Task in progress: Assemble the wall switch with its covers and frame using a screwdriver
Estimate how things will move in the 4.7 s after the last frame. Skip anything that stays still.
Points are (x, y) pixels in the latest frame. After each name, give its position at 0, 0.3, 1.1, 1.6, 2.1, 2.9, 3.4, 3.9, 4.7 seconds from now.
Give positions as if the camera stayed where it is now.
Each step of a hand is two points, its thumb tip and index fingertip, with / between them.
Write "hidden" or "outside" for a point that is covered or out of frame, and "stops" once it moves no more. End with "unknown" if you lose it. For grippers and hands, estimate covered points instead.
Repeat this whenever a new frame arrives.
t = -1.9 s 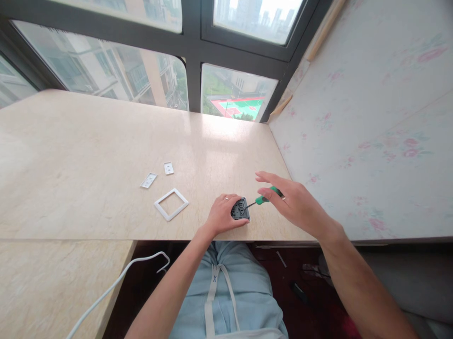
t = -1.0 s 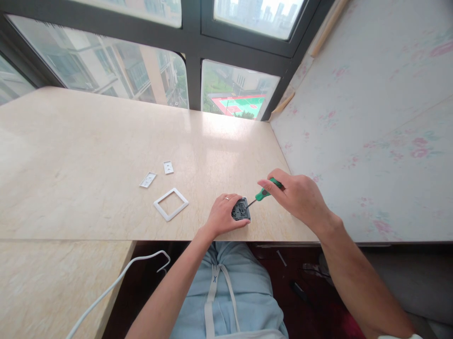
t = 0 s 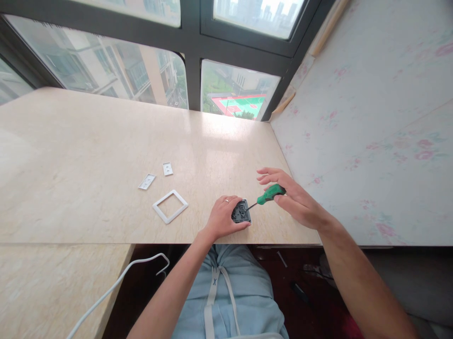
green-handled screwdriver: (265, 198) (263, 196) (260, 193) (262, 194) (263, 196) (295, 204) (281, 218) (269, 207) (254, 189)
left hand: (248, 224)/(244, 201) (248, 224)/(244, 201) (248, 224)/(245, 201) (249, 224)/(244, 200) (248, 225)/(244, 201) (249, 224)/(243, 196) (234, 227)/(226, 194) (232, 225)/(230, 197) (233, 225)/(232, 198)
right hand: (274, 192)/(260, 187) (263, 194)/(258, 183) (266, 187)/(255, 175) (258, 188)/(264, 187) (256, 192)/(270, 192) (311, 178)/(302, 191) (289, 186)/(280, 200) (280, 182)/(272, 192) (253, 181)/(255, 183)

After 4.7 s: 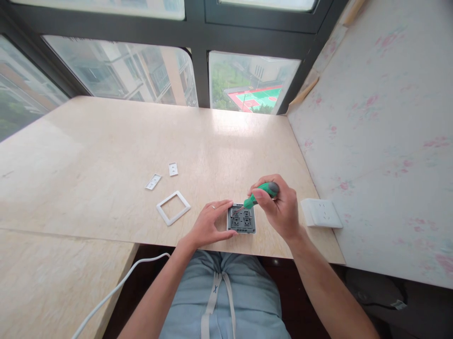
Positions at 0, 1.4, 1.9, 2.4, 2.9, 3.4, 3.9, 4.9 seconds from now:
green-handled screwdriver: (255, 199) (243, 200) (241, 196) (244, 197) (242, 201) (236, 202) (244, 200) (240, 201)
right hand: (253, 189)/(257, 190) (233, 197)/(241, 198) (233, 190)/(238, 176) (253, 191)/(246, 174) (242, 203)/(238, 189) (245, 203)/(232, 181) (235, 200)/(240, 191) (244, 201)/(234, 178)

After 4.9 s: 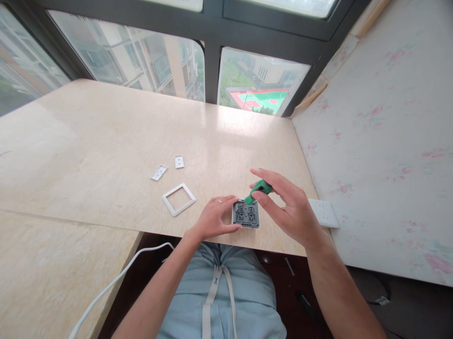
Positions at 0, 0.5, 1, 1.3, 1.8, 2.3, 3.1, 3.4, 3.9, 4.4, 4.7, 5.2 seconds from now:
right hand: (258, 194)/(251, 171) (259, 196)/(252, 171) (261, 197)/(250, 170) (253, 191)/(248, 176) (252, 192)/(252, 177) (255, 201)/(248, 178) (253, 194)/(249, 174) (264, 198)/(250, 171) (258, 193)/(249, 173) (247, 192)/(248, 180) (259, 197)/(249, 171) (256, 193)/(250, 174)

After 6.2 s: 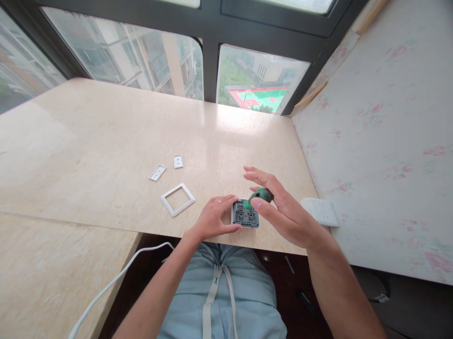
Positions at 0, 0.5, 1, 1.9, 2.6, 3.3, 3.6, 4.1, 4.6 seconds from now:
green-handled screwdriver: (253, 201) (258, 195) (269, 192) (243, 192) (185, 215) (131, 176) (122, 176) (122, 181) (122, 181)
left hand: (241, 227)/(241, 198) (241, 228)/(240, 199) (241, 228)/(239, 197) (229, 218)/(227, 200) (193, 216)/(188, 198) (133, 180)/(134, 175) (124, 181)/(123, 180) (154, 180)/(150, 172) (160, 179)/(157, 172)
right hand: (255, 200)/(244, 175) (248, 187)/(261, 192) (275, 178)/(279, 183) (255, 190)/(262, 181) (187, 198)/(194, 186) (265, 220)/(270, 197) (252, 230)/(258, 202) (243, 221)/(248, 195) (240, 219)/(247, 193)

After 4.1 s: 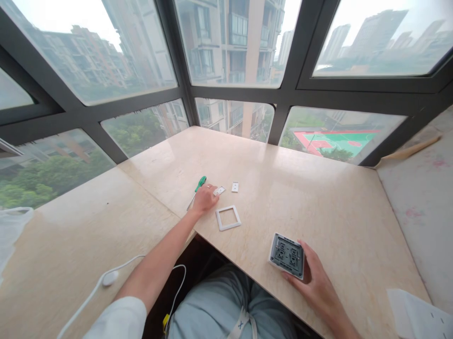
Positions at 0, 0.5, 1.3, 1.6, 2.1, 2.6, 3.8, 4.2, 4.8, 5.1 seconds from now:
square wall switch body: (287, 256) (284, 250) (289, 249) (288, 250) (293, 245) (290, 227) (286, 211) (285, 212) (288, 215) (290, 218)
white rocker cover: (219, 191) (221, 192) (264, 216) (262, 220) (261, 229) (263, 225) (273, 214) (272, 215) (277, 216) (280, 218)
left hand: (216, 194)/(216, 188) (221, 195)/(220, 189) (258, 207)/(255, 211) (262, 208)/(261, 210) (273, 228)/(271, 224) (268, 222)/(268, 219) (274, 217)/(274, 210) (273, 218)/(275, 211) (279, 231)/(276, 214) (298, 245)/(279, 215)
right hand: (286, 267)/(299, 240) (283, 263)/(298, 238) (288, 266)/(305, 241) (287, 266)/(304, 241) (290, 263)/(310, 238) (286, 245)/(304, 218) (277, 226)/(291, 198) (276, 227)/(290, 199) (278, 229)/(291, 205) (279, 233)/(293, 211)

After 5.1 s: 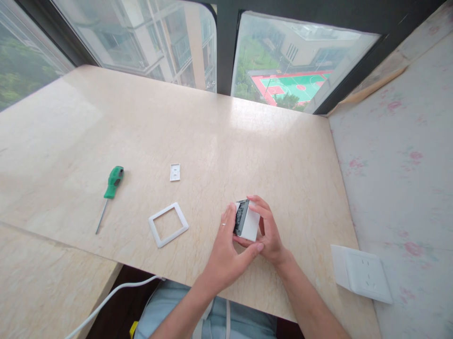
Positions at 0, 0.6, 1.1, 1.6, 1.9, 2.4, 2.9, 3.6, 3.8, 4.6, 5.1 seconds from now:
square wall switch body: (246, 220) (259, 226) (260, 226) (260, 227) (257, 230) (242, 234) (238, 237) (228, 246) (234, 239) (239, 233) (239, 236)
white rocker cover: (236, 211) (251, 216) (256, 218) (256, 217) (251, 223) (234, 227) (235, 231) (232, 234) (231, 235) (233, 230) (234, 231)
white rocker cover: (175, 172) (175, 172) (175, 172) (175, 172) (175, 172) (175, 172) (175, 172) (183, 182) (189, 189) (302, 273) (306, 299)
left hand: (258, 244)/(234, 206) (263, 252)/(256, 217) (268, 253)/(262, 224) (266, 254)/(261, 224) (261, 258)/(257, 227) (230, 256)/(239, 234) (230, 262)/(236, 234) (226, 260)/(231, 235) (225, 255)/(225, 226) (231, 245)/(225, 208) (231, 250)/(229, 214)
right hand: (235, 236)/(250, 207) (251, 245)/(273, 206) (257, 241)/(268, 209) (254, 241)/(267, 211) (253, 244)/(262, 213) (238, 250)/(246, 212) (188, 186)/(194, 172) (174, 180)/(181, 180) (186, 191)/(186, 183) (312, 273)/(287, 237) (320, 322)/(293, 271)

